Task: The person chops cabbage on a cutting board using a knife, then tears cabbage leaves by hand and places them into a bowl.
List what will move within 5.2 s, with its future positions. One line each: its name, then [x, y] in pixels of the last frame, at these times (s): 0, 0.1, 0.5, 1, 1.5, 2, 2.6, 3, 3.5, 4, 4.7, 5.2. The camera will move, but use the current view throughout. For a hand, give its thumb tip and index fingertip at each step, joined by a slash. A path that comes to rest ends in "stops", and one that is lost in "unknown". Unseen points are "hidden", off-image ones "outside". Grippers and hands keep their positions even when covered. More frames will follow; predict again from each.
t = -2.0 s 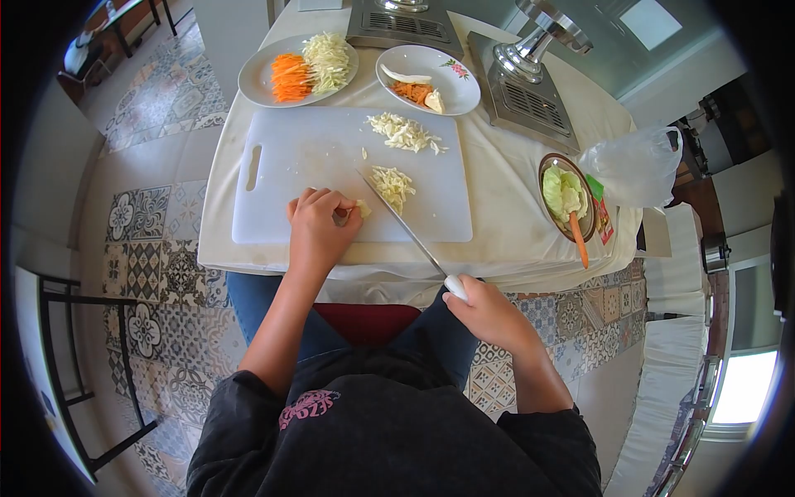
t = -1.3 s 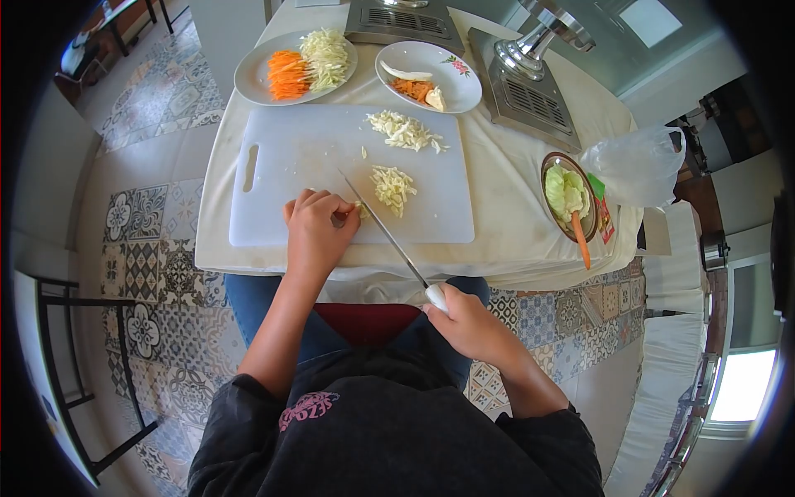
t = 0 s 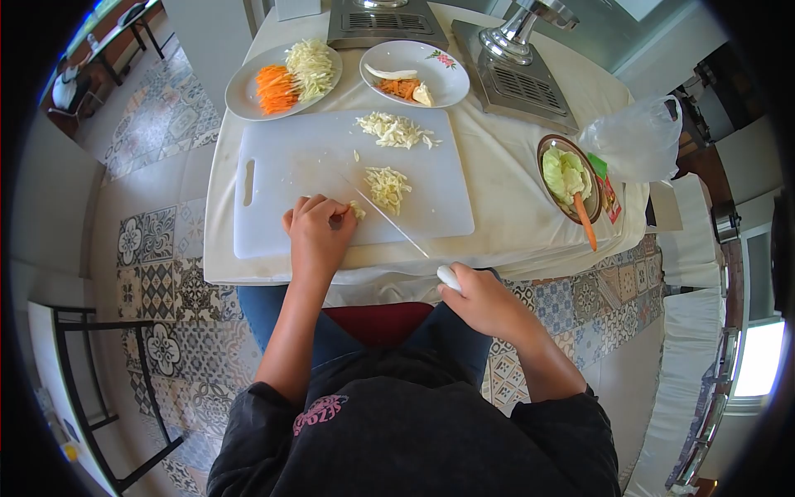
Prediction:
white-handled kitchen knife: [406, 237] [397, 235] [385, 240] [382, 234] [379, 230] [400, 239] [400, 237] [387, 237] [386, 239] [374, 224] [399, 223] [383, 230]
left hand: [349, 212]/[343, 216] [348, 213]/[342, 217] [348, 213]/[343, 217] [350, 213]/[343, 217] [349, 213]/[345, 216] [349, 210]/[345, 213] [353, 219]/[350, 214] [362, 225]/[360, 215] [360, 223]/[356, 222] [359, 224]/[356, 225] [361, 225]/[359, 216] [360, 225]/[359, 218]
right hand: [441, 287]/[454, 286] [431, 286]/[445, 287] [421, 287]/[433, 288] [418, 281]/[431, 280] [414, 273]/[424, 271] [441, 281]/[448, 278] [432, 283]/[443, 282] [414, 286]/[426, 288] [420, 289]/[427, 287] [405, 268]/[416, 264] [434, 267]/[440, 266] [418, 274]/[426, 272]

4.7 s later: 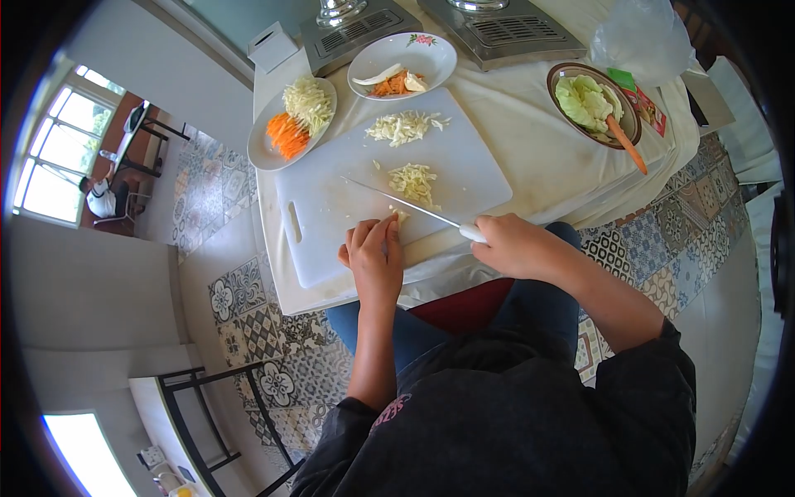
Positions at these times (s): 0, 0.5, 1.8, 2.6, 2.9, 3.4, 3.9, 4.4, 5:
white-handled kitchen knife: [431, 214] [419, 225] [440, 224] [433, 227] [435, 228] [453, 214] [444, 229] [428, 224] [441, 224]
right hand: [476, 246]/[486, 242] [464, 257]/[475, 252] [488, 258]/[498, 251] [485, 253]/[498, 250] [491, 254]/[501, 247] [504, 242]/[512, 240] [499, 259]/[509, 257] [482, 253]/[494, 249] [499, 255]/[507, 253]

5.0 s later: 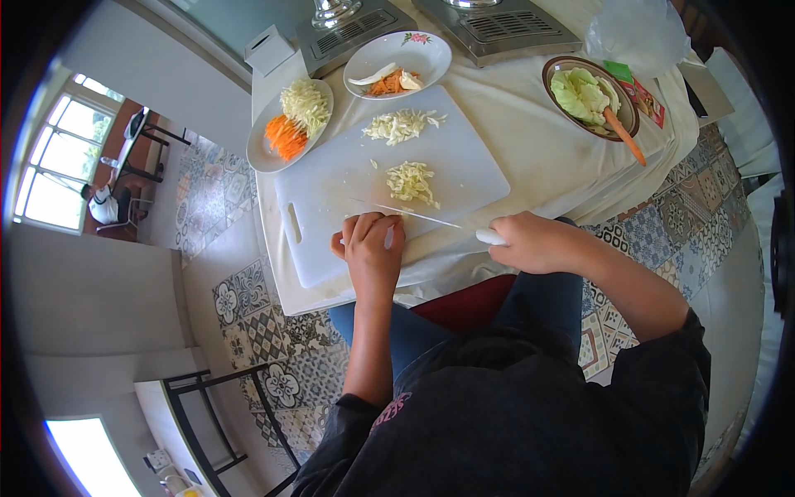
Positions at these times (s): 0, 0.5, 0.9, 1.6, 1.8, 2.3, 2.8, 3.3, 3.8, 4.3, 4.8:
white-handled kitchen knife: [439, 221] [428, 224] [434, 210] [470, 192] [474, 184] [476, 192] [488, 181] [476, 149] [485, 134] [452, 114] [448, 115]
handful of shredded cabbage: [410, 180] [410, 180] [410, 180] [410, 180] [410, 180] [411, 191] [408, 188] [392, 174] [394, 171] [394, 170] [281, 71]
left hand: [396, 225]/[395, 224] [395, 226]/[393, 225] [397, 216]/[395, 212] [367, 167]/[375, 149] [385, 165]/[394, 148] [409, 209]/[422, 172] [401, 199]/[411, 179] [387, 176]/[391, 159] [392, 172]/[400, 156] [393, 171]/[400, 155] [277, 73]/[278, 64]
right hand: [497, 251]/[506, 249] [486, 253]/[497, 251] [493, 236]/[498, 229] [504, 239]/[513, 237] [511, 236]/[518, 234] [508, 241]/[515, 234] [514, 233]/[524, 233] [503, 207]/[506, 211] [498, 206]/[513, 188] [467, 190]/[480, 176] [461, 187]/[476, 175]

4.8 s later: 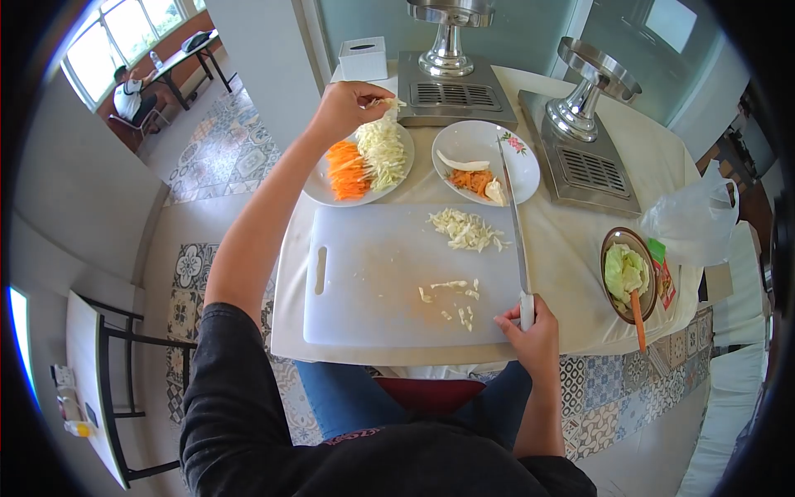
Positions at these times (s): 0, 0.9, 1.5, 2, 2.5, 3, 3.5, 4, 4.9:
white-handled kitchen knife: [519, 251] [520, 250] [503, 210] [394, 84] [439, 52] [466, 50] [514, 163] [479, 266] [442, 248]
handful of shredded cabbage: [388, 107] [377, 124] stops
left hand: [384, 107]/[389, 97] [368, 116]/[374, 110] [359, 113]/[367, 106] [350, 113]/[358, 108] [380, 102]/[387, 111] [390, 102]/[381, 110] [393, 155]/[396, 146] [431, 307]/[432, 289] [451, 304]/[458, 281]
right hand: [499, 321]/[516, 316] [500, 321]/[518, 316] [489, 290]/[504, 283] [393, 135]/[405, 124] [423, 94]/[433, 92] [457, 99]/[465, 94] [516, 223]/[520, 225] [482, 326]/[495, 313] [461, 310]/[476, 294]

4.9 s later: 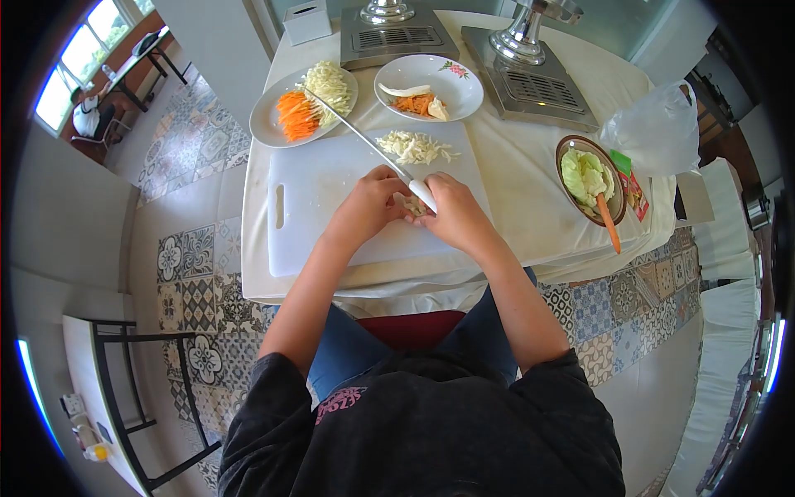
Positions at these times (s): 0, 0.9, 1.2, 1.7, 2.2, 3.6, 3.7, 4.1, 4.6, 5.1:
white-handled kitchen knife: [388, 162] [387, 138] [364, 87] [316, 35] [322, 34] [418, 127] [439, 149] [473, 179] [469, 185] [438, 191]
small bunch of cabbage scraps: [412, 206] [412, 189] [382, 137] [319, 67] [318, 69] hidden hidden hidden hidden hidden
left hand: [405, 215]/[409, 192] [405, 200]/[408, 189] [375, 150]/[375, 140] [313, 76]/[309, 69] [314, 86]/[311, 77] [357, 194]/[349, 187] [389, 213]/[385, 200] [405, 198]/[405, 189] [321, 70]/[323, 68] [317, 74]/[323, 61]
right hand: [416, 220]/[428, 202] [410, 197]/[418, 182] [384, 148]/[395, 137] [322, 78]/[332, 68] [324, 71]/[337, 63] [447, 160]/[460, 159] [464, 186]/[473, 183] [492, 219]/[502, 213] [488, 225]/[499, 213] [465, 228]/[477, 209]

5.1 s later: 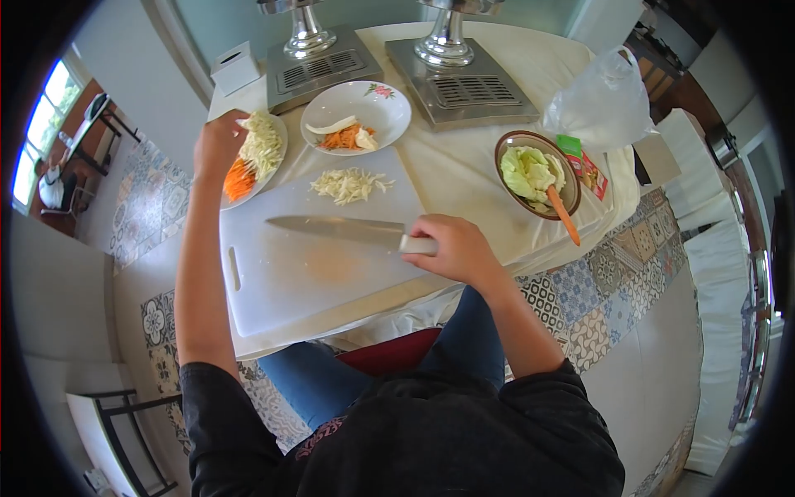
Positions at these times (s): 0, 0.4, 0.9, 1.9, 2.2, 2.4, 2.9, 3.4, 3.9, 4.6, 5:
white-handled kitchen knife: [369, 232] [332, 252] [343, 250] stops
brown bowl: [538, 175] [538, 175] [538, 175] [450, 170] stops
whole carrot: [564, 215] [564, 215] [564, 215] [481, 207] [480, 192] [491, 192] [512, 147] [478, 133] [485, 145] [496, 168] [496, 168]
large cabbage leaf: [522, 171] [522, 171] [522, 171] [426, 172] [431, 168] [429, 168] [409, 145] [390, 127] [385, 127] [312, 149] [263, 274]
left hand: [242, 130]/[246, 116] [264, 176]/[259, 164] [504, 165]/[474, 164] [396, 150]/[398, 166] [413, 163]/[390, 167] [415, 170]/[400, 159] [387, 123]/[390, 117] [355, 98]/[365, 92] [406, 144]/[363, 113] [311, 142]/[302, 137] [228, 279]/[239, 260]
right hand: [409, 258]/[418, 236] [370, 264]/[368, 241] [587, 185]/[586, 192] [495, 166]/[491, 171] [486, 203]/[497, 185] [487, 205]/[492, 185] [522, 164]/[520, 149] [480, 142]/[482, 132] [416, 119]/[414, 118] [422, 144]/[423, 128] [375, 261]/[364, 233]

